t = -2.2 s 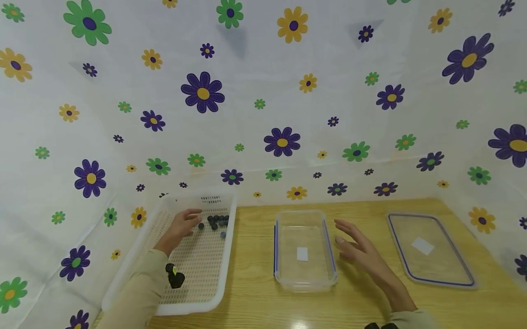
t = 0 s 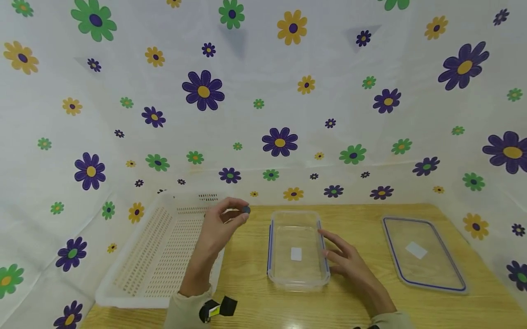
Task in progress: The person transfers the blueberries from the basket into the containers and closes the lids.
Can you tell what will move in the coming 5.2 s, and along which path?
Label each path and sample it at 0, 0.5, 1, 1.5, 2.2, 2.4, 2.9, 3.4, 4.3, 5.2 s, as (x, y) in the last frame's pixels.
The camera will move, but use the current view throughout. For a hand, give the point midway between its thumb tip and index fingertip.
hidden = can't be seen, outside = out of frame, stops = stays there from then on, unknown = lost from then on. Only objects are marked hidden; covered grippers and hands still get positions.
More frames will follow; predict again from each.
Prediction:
blueberry: (246, 209) (277, 220) (288, 231) (315, 269) stops
pale blueberry: (219, 233) (219, 233) (219, 233) (219, 233) (219, 233) (219, 233) (219, 233) (219, 233) (213, 220) (230, 205)
left hand: (250, 210) (280, 220) (291, 231) (291, 231) (256, 200) (227, 191) (220, 210) (223, 228) (219, 216) (234, 204)

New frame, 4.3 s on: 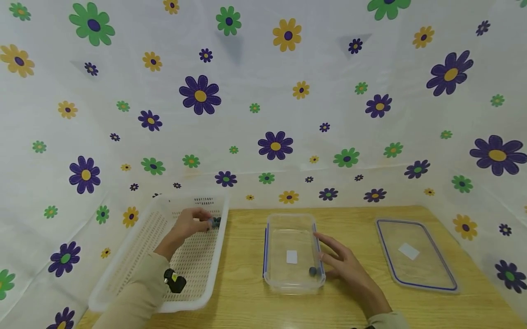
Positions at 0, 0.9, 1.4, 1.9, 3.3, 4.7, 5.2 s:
pale blueberry: (209, 223) (227, 207) (248, 207) (261, 215) (294, 249) stops
left hand: (215, 219) (231, 207) (252, 208) (264, 215) (286, 230) (212, 202) (206, 215)

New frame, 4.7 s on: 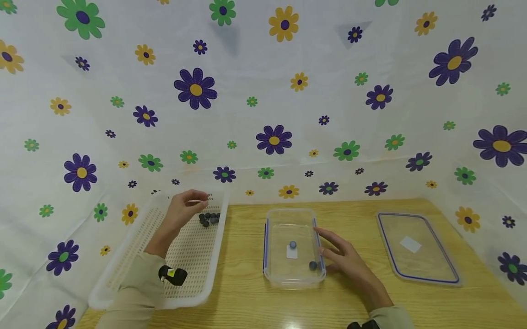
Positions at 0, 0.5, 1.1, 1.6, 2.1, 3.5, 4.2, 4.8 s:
blueberry: (202, 220) (202, 220) (202, 220) (199, 220) (204, 211) (265, 219) (276, 229) (302, 255)
left hand: (210, 199) (205, 212) (205, 221) (203, 220) (208, 209) (271, 219) (282, 229) (282, 229)

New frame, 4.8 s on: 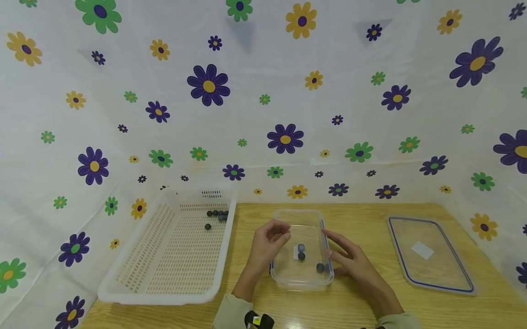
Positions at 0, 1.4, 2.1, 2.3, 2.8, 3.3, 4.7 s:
blueberry: (207, 227) (207, 227) (207, 227) (207, 227) (208, 227) (206, 224) (235, 202)
left hand: (291, 229) (234, 199) (212, 203) (213, 213) (212, 226) (210, 223) (238, 201)

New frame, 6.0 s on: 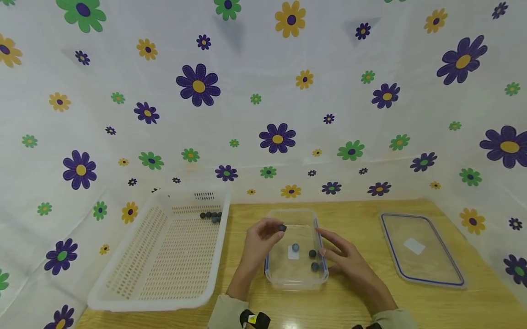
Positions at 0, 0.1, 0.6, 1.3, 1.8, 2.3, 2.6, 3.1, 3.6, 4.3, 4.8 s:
blueberry: (282, 228) (282, 228) (284, 247) stops
blueberry: (203, 216) (203, 216) (203, 216) (203, 216) (203, 216) (203, 216) (203, 216) (204, 215) (199, 212) (232, 193) (259, 208)
left hand: (284, 226) (284, 227) (283, 227) (265, 211) (217, 191) (207, 194) (205, 202) (207, 214) (205, 209) (235, 191) (263, 207)

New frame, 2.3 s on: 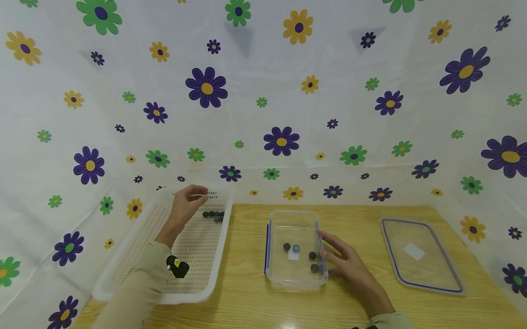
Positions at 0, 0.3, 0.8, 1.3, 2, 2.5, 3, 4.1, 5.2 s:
blueberry: (205, 214) (205, 214) (207, 213) (202, 210) (236, 192) (262, 208) (283, 224) (308, 229) (308, 229)
left hand: (210, 193) (208, 201) (210, 213) (208, 208) (239, 191) (265, 208) (285, 222) (284, 219) (213, 197)

